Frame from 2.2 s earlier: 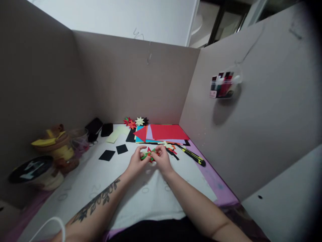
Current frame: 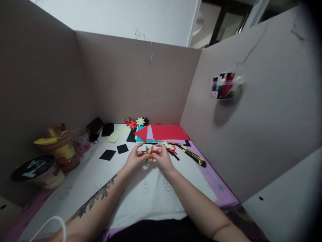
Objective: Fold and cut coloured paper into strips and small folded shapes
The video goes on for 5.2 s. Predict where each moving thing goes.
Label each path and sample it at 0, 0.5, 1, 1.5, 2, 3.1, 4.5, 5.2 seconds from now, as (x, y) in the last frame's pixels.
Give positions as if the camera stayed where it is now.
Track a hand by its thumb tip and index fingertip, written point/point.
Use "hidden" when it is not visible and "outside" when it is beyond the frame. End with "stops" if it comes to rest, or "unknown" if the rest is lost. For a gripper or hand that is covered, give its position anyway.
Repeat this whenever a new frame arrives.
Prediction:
right hand: (152, 154)/(156, 147) (153, 154)/(151, 153) (152, 155)/(150, 155) (154, 154)/(150, 156) (152, 154)/(150, 156) (152, 152)/(149, 155) (151, 155)/(156, 147) (153, 153)/(156, 147)

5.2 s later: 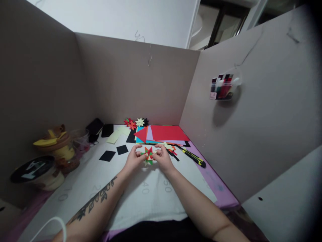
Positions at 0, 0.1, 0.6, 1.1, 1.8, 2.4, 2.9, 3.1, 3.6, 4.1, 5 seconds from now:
left hand: (148, 154)/(143, 147) (149, 155)/(144, 148) (148, 155)/(145, 149) (148, 157)/(146, 149) (145, 159)/(146, 149) (144, 159)/(147, 150) (145, 159)/(148, 151) (145, 160)/(148, 151) (144, 159)/(147, 150) (145, 154)/(143, 146) (144, 157)/(145, 148)
right hand: (153, 154)/(155, 148) (153, 154)/(156, 148) (152, 155)/(152, 151) (151, 155)/(149, 155) (152, 156)/(148, 157) (152, 160)/(146, 159) (151, 159)/(147, 161) (151, 159)/(147, 162) (151, 156)/(148, 157) (153, 153)/(152, 153) (152, 156)/(148, 156)

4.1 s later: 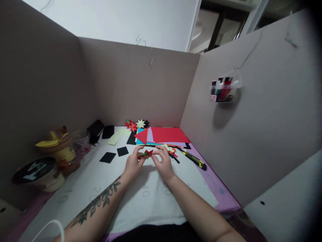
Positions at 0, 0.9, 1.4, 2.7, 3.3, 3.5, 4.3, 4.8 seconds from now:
red and green folded paper star: (147, 155) (146, 157) (146, 159) (146, 155) (147, 155) (149, 157) (150, 159) (147, 163)
left hand: (146, 156)/(144, 148) (144, 159)/(146, 150) (145, 160)/(147, 151) (143, 158)/(144, 148) (145, 159)/(146, 150) (147, 159)/(146, 151) (151, 162)/(147, 154) (149, 157)/(143, 150)
right hand: (154, 155)/(153, 155) (152, 158)/(149, 158) (151, 159)/(148, 160) (151, 158)/(148, 157) (152, 158)/(148, 158) (151, 157)/(155, 147) (153, 154)/(158, 149) (150, 160)/(154, 152)

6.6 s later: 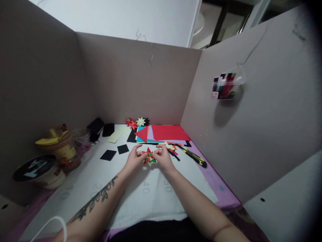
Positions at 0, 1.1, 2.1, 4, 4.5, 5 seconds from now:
red and green folded paper star: (149, 157) (152, 151) (148, 158) hidden (140, 124) (140, 124)
left hand: (149, 154)/(143, 146) (147, 149)/(143, 145) (148, 155)/(144, 147) (144, 152)/(142, 149) (141, 151)/(141, 150) (125, 150)/(126, 148)
right hand: (153, 154)/(157, 148) (154, 151)/(155, 152) (152, 158)/(154, 160) unknown

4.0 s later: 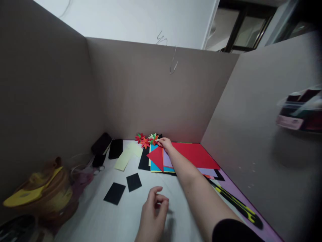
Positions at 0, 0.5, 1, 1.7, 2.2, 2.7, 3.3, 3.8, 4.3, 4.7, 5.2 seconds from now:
small black paper square: (134, 182) (134, 182) (137, 181) (124, 178) (116, 187) stops
red paper piece: (156, 157) (156, 157) (156, 157) (156, 157) (157, 156) (154, 157) (189, 155) stops
pale yellow paper rectangle: (123, 161) (123, 161) (123, 161) (123, 161) (123, 161) (123, 161) (123, 161) (123, 161) (123, 161) (122, 162) (138, 169)
pale yellow paper rectangle: (134, 150) (134, 150) (134, 150) (134, 150) (134, 150) (134, 150) (134, 150) (134, 150) (131, 147) (126, 151) (133, 152)
left hand: (168, 200)/(162, 190) (162, 195)/(161, 190) (137, 186)/(138, 181) (127, 188)/(132, 181) (137, 195)/(139, 187) (143, 199)/(143, 193) (144, 199)/(143, 193) (146, 201)/(144, 196) (145, 208)/(145, 198) (149, 207)/(147, 196) (139, 177)/(136, 166)

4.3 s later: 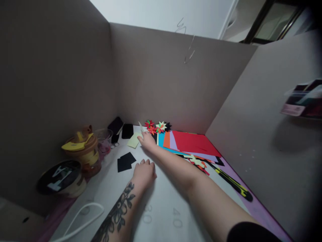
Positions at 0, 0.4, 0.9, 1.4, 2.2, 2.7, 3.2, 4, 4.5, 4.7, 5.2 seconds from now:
pale yellow paper rectangle: (134, 141) (133, 140) (150, 144) (174, 173) (172, 172) (174, 173) (168, 168) (162, 169) (164, 174) (167, 178) (172, 170)
left hand: (154, 174)/(153, 169) (157, 174)/(155, 167) (152, 149)/(147, 142) (164, 176)/(163, 161) (167, 172)/(165, 162) (166, 171)/(165, 164) (168, 161)/(168, 153) (163, 157)/(163, 153) (164, 158)/(167, 157) (168, 160)/(172, 159) (174, 174)/(174, 165)
right hand: (138, 136)/(141, 135) (131, 147)/(132, 143) (162, 143)/(161, 141) (186, 176)/(183, 165) (179, 173)/(178, 165) (185, 170)/(181, 168) (178, 174)/(177, 174) (172, 189)/(174, 171) (173, 198)/(169, 186) (180, 187)/(173, 184) (183, 179)/(179, 181)

